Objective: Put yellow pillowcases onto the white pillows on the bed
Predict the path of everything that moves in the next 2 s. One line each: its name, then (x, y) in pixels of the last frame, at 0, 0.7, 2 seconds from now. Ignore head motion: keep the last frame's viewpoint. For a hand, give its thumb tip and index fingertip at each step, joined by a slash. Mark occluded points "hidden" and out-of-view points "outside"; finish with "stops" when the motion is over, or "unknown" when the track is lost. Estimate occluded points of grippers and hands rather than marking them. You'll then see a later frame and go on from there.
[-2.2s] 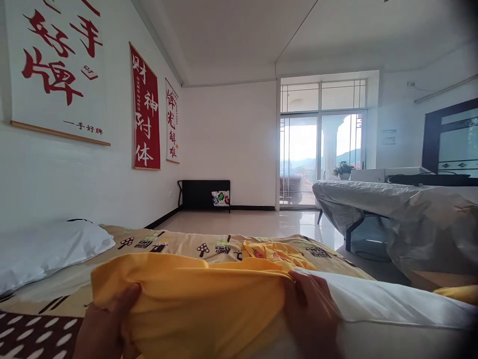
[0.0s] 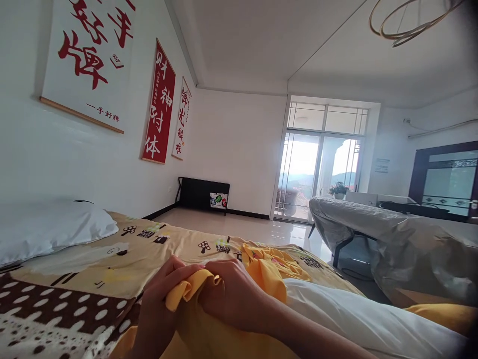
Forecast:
yellow pillowcase with bunny and carrot print: (213, 331) (219, 299) (196, 297)
left hand: (196, 276)/(202, 270) (204, 262)/(197, 276) (160, 251)/(157, 263)
right hand: (204, 294)/(208, 298) (221, 251)/(224, 250) (263, 281)/(244, 260)

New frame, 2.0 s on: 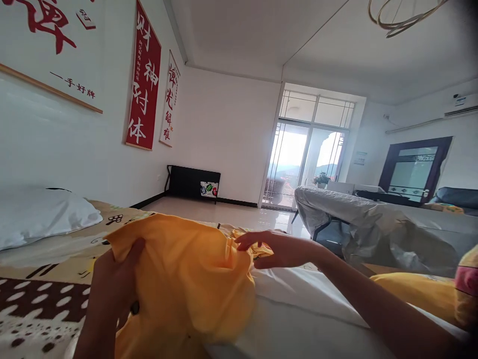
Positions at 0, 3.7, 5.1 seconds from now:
yellow pillowcase with bunny and carrot print: (187, 284) (166, 281) (192, 307)
white pillow: (321, 311) (272, 298) hidden
left hand: (148, 242)/(145, 254) (145, 240)/(144, 232) (232, 277)/(240, 271)
right hand: (254, 266)/(235, 246) (244, 246)/(241, 243) unknown

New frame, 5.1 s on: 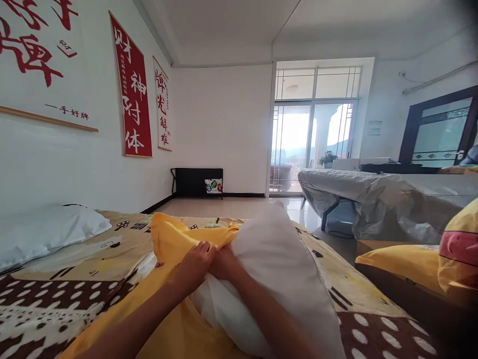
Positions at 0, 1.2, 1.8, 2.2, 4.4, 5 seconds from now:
yellow pillowcase with bunny and carrot print: (164, 289) (164, 329) (171, 319) (159, 298) (215, 251) (225, 254)
white pillow: hidden hidden (257, 316) (262, 296) (232, 328) (232, 328)
left hand: (203, 262)/(214, 257) (219, 274)/(208, 275) (191, 261)/(194, 257) (206, 251)/(207, 249) outside (197, 280)/(190, 283)

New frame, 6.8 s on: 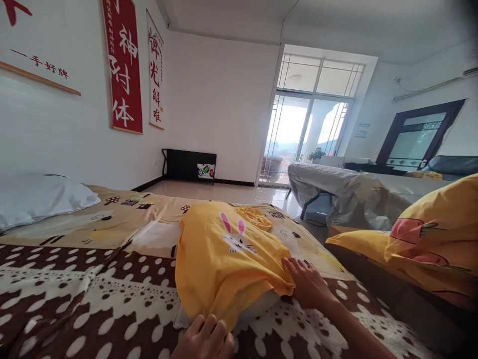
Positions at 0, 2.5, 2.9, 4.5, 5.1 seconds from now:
yellow pillowcase with bunny and carrot print: (228, 261) (214, 223) (217, 230) (212, 203) (212, 203)
white pillow: (183, 317) (183, 317) (183, 317) (214, 242) (205, 244)
left hand: (224, 341)/(225, 337) (178, 195)/(178, 196) (182, 224)/(181, 223) (213, 229)/(208, 238) (199, 218)/(195, 229)
right hand: (294, 285)/(281, 268) (259, 205)/(259, 209) (249, 230)/(249, 232) (218, 240)/(215, 239) unknown

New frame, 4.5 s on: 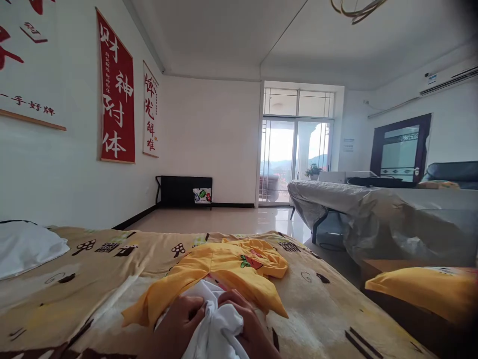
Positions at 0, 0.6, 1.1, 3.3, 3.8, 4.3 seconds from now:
white pillow: (213, 324) (199, 344) (210, 352) (201, 336) (214, 336) (227, 335)
left hand: (210, 306)/(203, 324) (186, 294)/(181, 312) (214, 304)/(204, 312) unknown

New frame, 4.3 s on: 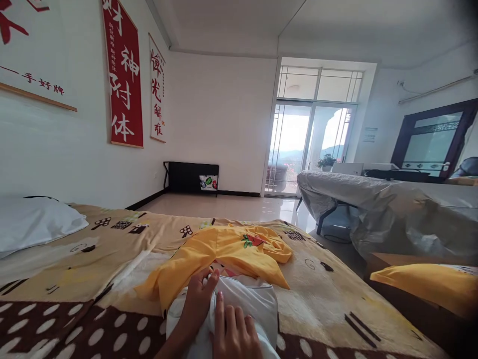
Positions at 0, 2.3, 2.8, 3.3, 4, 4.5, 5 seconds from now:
yellow pillowcase with bunny and carrot print: (213, 251) (221, 267) (230, 261) (227, 275) (212, 262) (211, 263) (221, 261)
white pillow: (232, 307) (257, 336) (268, 323) (277, 325) (260, 313) (271, 316) (280, 315)
left hand: (220, 270)/(213, 285) (224, 297)/(231, 292) (222, 299)/(228, 307) (251, 335)/(258, 330) (220, 285)/(221, 272) (207, 276)/(213, 272) (224, 294)/(231, 287)
right hand: (221, 318)/(214, 298) (254, 281)/(247, 289) (286, 264)/(281, 267) (269, 266)/(266, 273) (271, 339)/(276, 291) (214, 323)/(216, 286) (239, 286)/(228, 275)

